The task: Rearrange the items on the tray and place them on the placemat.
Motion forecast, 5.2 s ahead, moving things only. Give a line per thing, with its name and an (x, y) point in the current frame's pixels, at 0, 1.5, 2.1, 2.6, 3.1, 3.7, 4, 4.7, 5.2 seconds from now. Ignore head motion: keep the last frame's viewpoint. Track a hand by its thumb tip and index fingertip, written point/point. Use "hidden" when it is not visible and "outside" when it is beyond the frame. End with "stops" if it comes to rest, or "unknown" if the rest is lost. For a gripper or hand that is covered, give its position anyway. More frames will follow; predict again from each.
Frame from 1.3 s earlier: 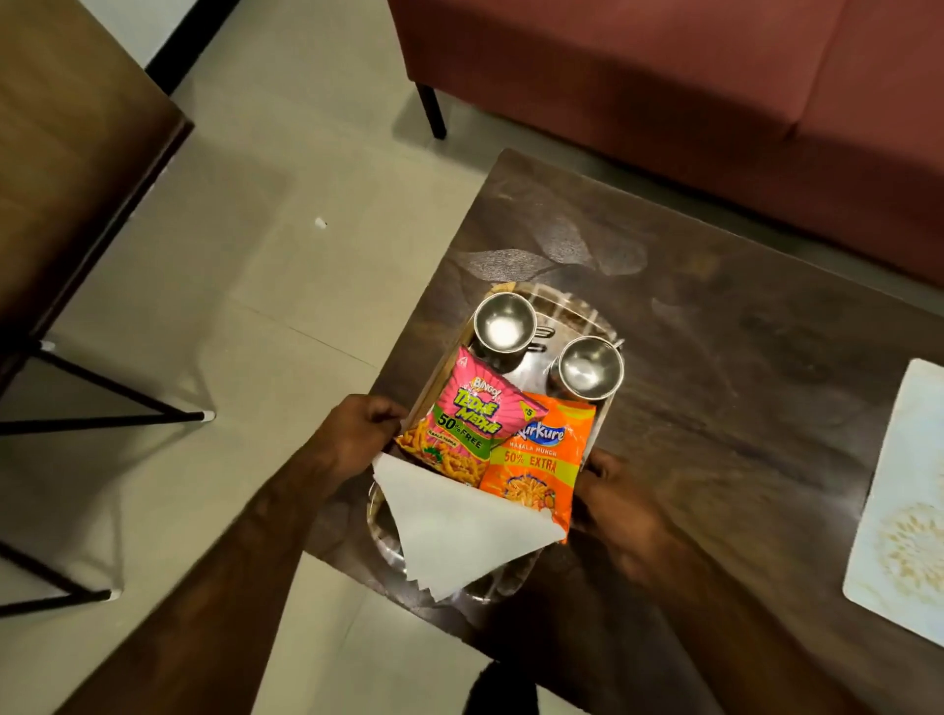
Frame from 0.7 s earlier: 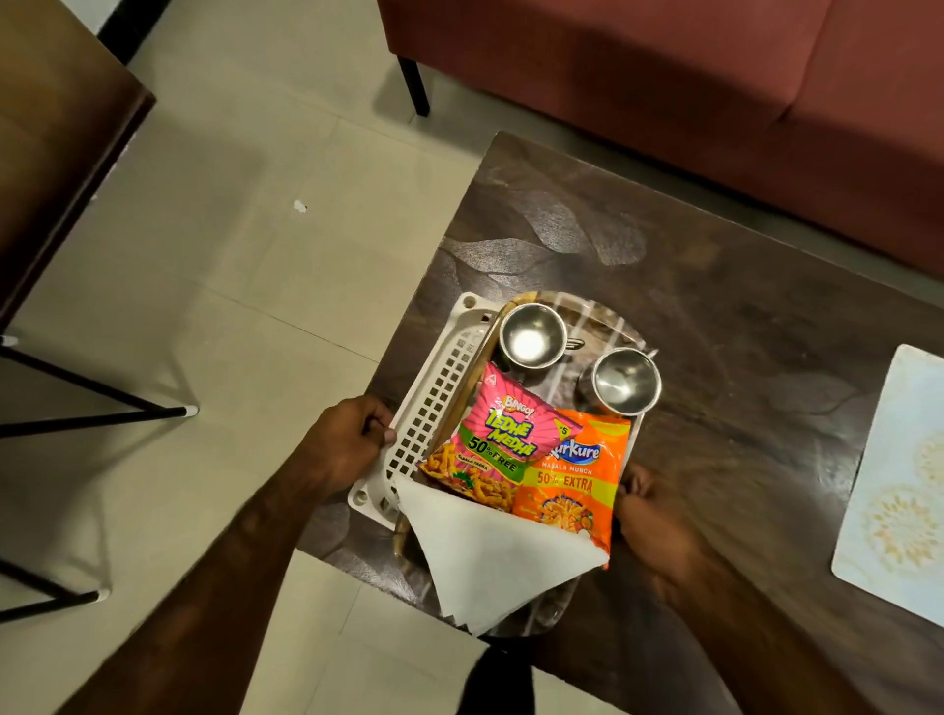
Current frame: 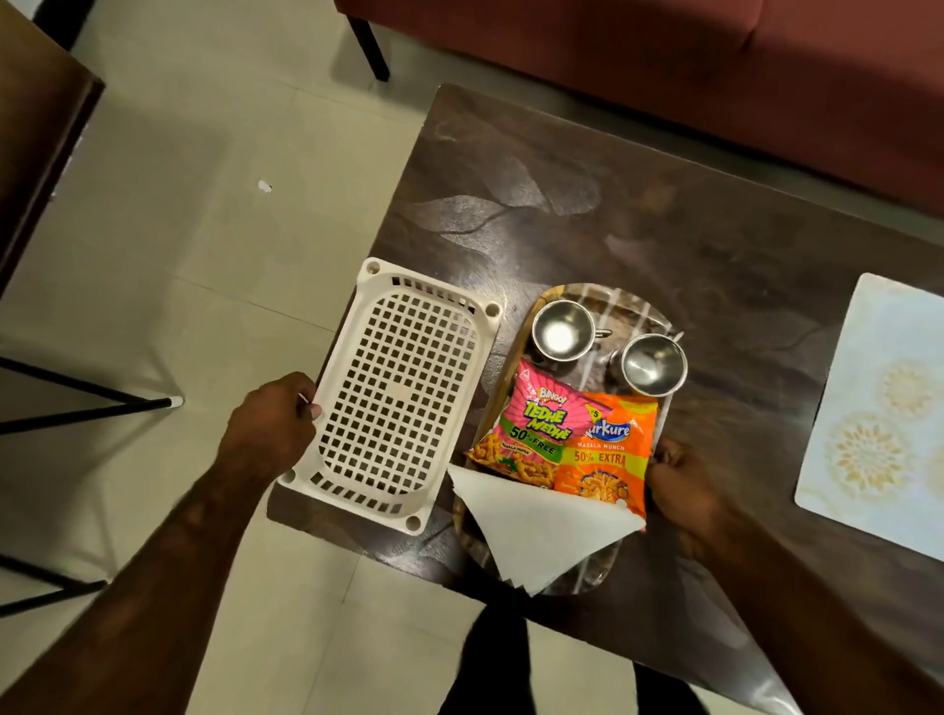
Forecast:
pink Tedhe Medhe snack packet: (534, 427) (527, 421) (402, 363) (391, 324) stops
orange Kurkure snack packet: (605, 454) (614, 446) (520, 390) (466, 362) stops
folded white paper napkins: (543, 526) (530, 519) (530, 519) (530, 519) (530, 519) (539, 526) (540, 486) (373, 452) (359, 442)
left hand: (312, 407)/(313, 405) (533, 441)/(505, 387) (409, 369)/(394, 336) (388, 327)/(382, 318) (422, 388)/(414, 371) (526, 516)/(532, 473) (528, 498)/(529, 476) (357, 419)/(367, 384) (615, 370)/(573, 307)
right hand: (625, 468)/(615, 458) (617, 443)/(627, 415) (524, 372)/(526, 357) (495, 390)/(481, 341) (535, 444)/(524, 407) (542, 519)/(534, 484) (571, 470)/(587, 417) (633, 452)/(624, 427) (619, 390)/(666, 338)

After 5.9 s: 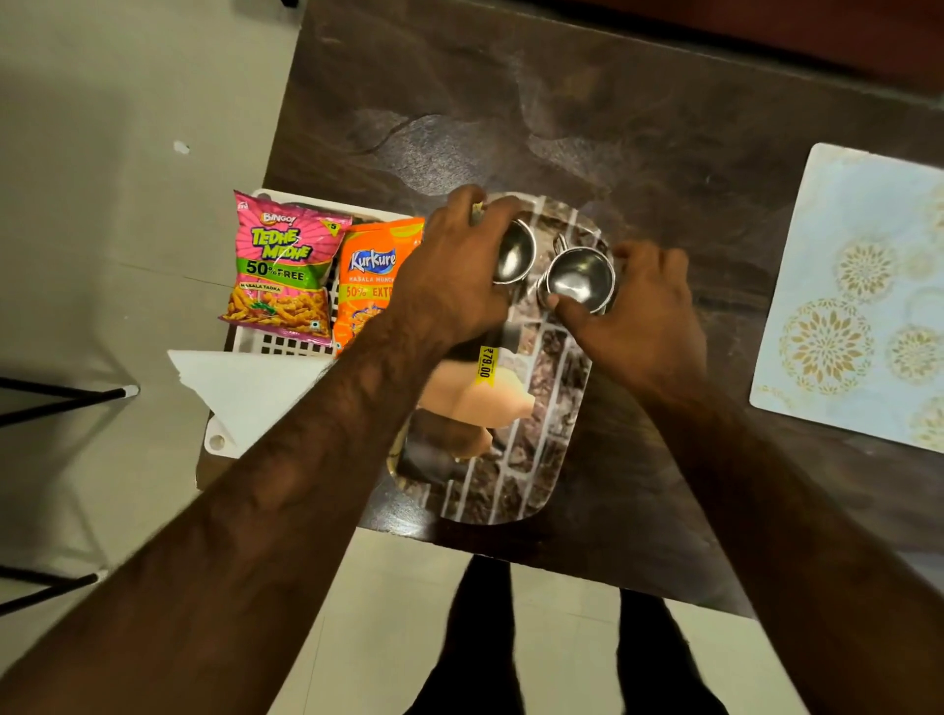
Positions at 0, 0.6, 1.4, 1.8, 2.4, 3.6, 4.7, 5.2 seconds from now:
folded white paper napkins: (261, 395) (261, 395) (261, 395) (261, 395) (261, 395) (312, 387) (429, 434) (487, 470)
steel cup: (504, 252) (493, 239) stops
left hand: (504, 292)/(514, 207) (518, 274)/(476, 209) (531, 262)/(480, 206) (516, 296)/(471, 211) (376, 394)/(378, 376) (309, 369)/(326, 346) (439, 421)/(439, 399) (405, 394)/(408, 384)
right hand: (553, 297)/(613, 247) (554, 293)/(583, 217) (555, 291)/(589, 226) (556, 297)/(609, 214) (534, 379)/(514, 359) (381, 416)/(371, 385) (438, 455)/(439, 435) (480, 513)/(478, 495)

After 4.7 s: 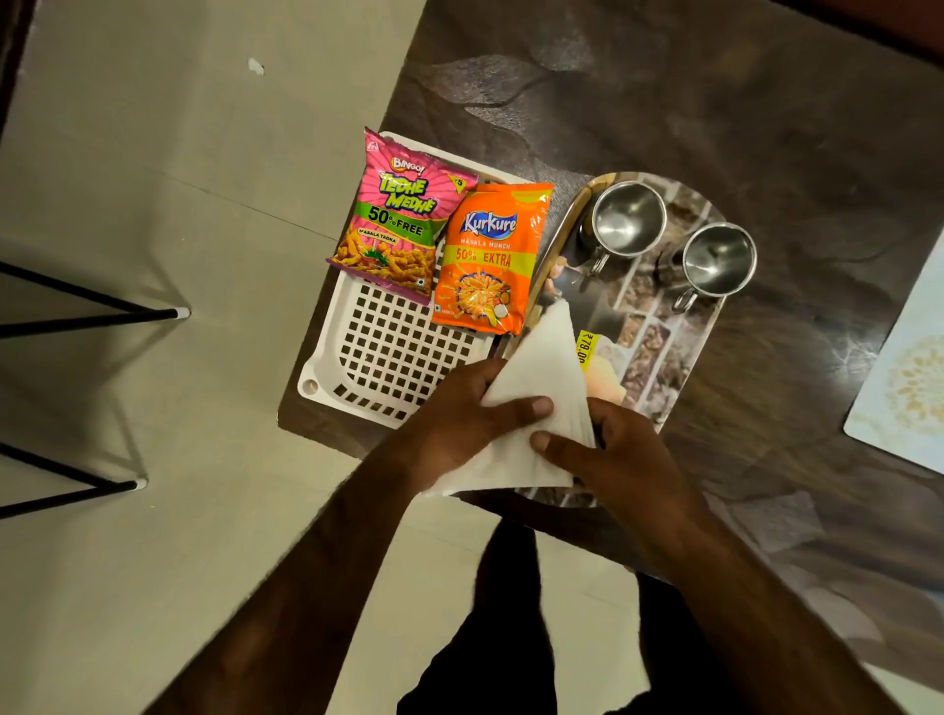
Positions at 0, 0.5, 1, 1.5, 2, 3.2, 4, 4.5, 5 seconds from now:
pink Tedhe Medhe snack packet: (400, 215) (400, 215) (400, 215) (400, 215) (400, 215) (400, 215) (400, 215) (425, 225) (567, 379)
orange Kurkure snack packet: (488, 255) (488, 255) (488, 255) (488, 255) (488, 255) (637, 368) (649, 364) stops
folded white paper napkins: (528, 413) (565, 454) (567, 445) (561, 443) (558, 455) stops
left hand: (549, 403)/(541, 379) (506, 368)/(508, 358) (490, 384)/(503, 370) (469, 369)/(479, 364) (366, 249)/(371, 229) (620, 397)/(600, 362) (369, 224)/(326, 196) (441, 260)/(386, 212) (572, 415)/(566, 353)
right hand: (536, 435)/(538, 415) (558, 495)/(556, 478) (548, 489)/(545, 478) (542, 491)/(536, 505) (539, 294)/(545, 286) (672, 410)/(673, 401) (672, 435)/(673, 434) (614, 427)/(623, 424) (558, 355)/(565, 356)

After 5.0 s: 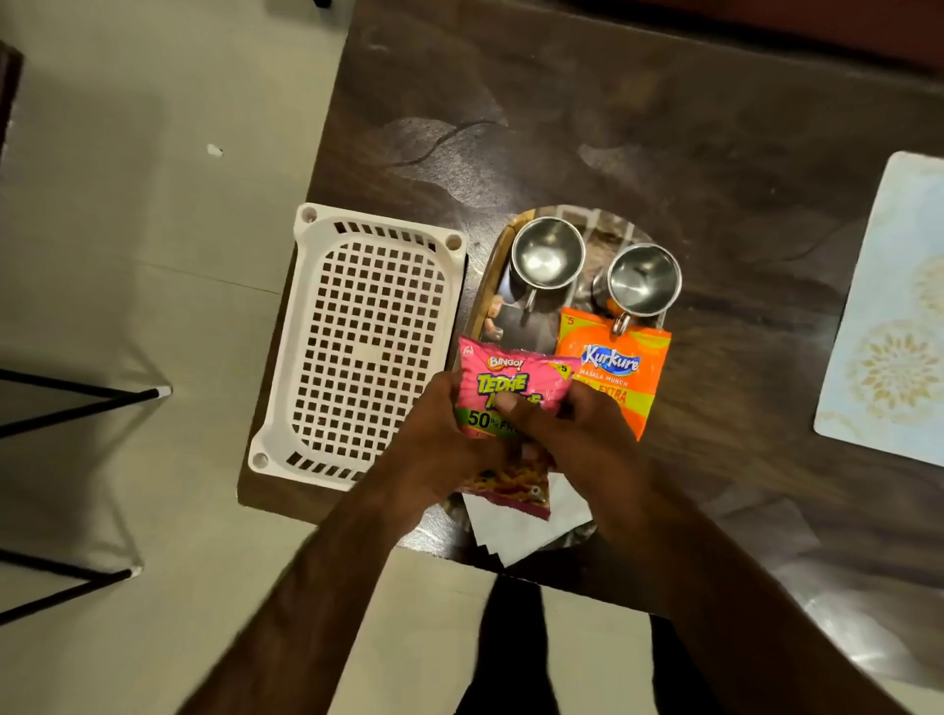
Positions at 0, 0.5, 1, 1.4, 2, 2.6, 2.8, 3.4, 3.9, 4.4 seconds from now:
oval patterned serving tray: (553, 376) (553, 376) (553, 376) (553, 376) (553, 376) (553, 376) (553, 376) (542, 376) (550, 399) (793, 430)
white plastic basket: (366, 351) (366, 351) (366, 351) (366, 351) (361, 357) (356, 388) (341, 392) stops
pink Tedhe Medhe snack packet: (510, 420) (500, 387) (510, 368) (501, 379) (501, 379) (501, 379) (501, 379) (507, 369) (513, 381) (753, 381)
orange Kurkure snack packet: (605, 380) (605, 380) (605, 380) (605, 380) (605, 380) (605, 380) (605, 380) (611, 385) (606, 421) (773, 473)
folded white paper napkins: (519, 519) (519, 519) (519, 519) (519, 519) (519, 519) (519, 519) (519, 519) (525, 492) (504, 503) (665, 507)
steel cup: (547, 255) (547, 255) (547, 255) (547, 255) (547, 255) (547, 255) (547, 255) (548, 254) (590, 274) (937, 315)
steel cup: (643, 282) (643, 282) (643, 282) (643, 282) (643, 282) (643, 282) (643, 282) (642, 281) (679, 323) outside
left hand: (519, 456)/(506, 394) (498, 398)/(480, 371) (510, 378)/(480, 355) (416, 385)/(383, 360) (320, 459)/(302, 463) (298, 497)/(278, 507) (274, 530)/(217, 528) (500, 541)/(483, 540) (505, 550)/(458, 506) (646, 528)/(645, 498)
right hand: (497, 397)/(506, 397) (512, 368)/(525, 372) (522, 351)/(564, 350) (504, 379)/(511, 376) (392, 284)/(375, 247) (370, 317)/(352, 272) (395, 324)/(375, 285) (560, 194)/(572, 222) (629, 204)/(627, 249) outside

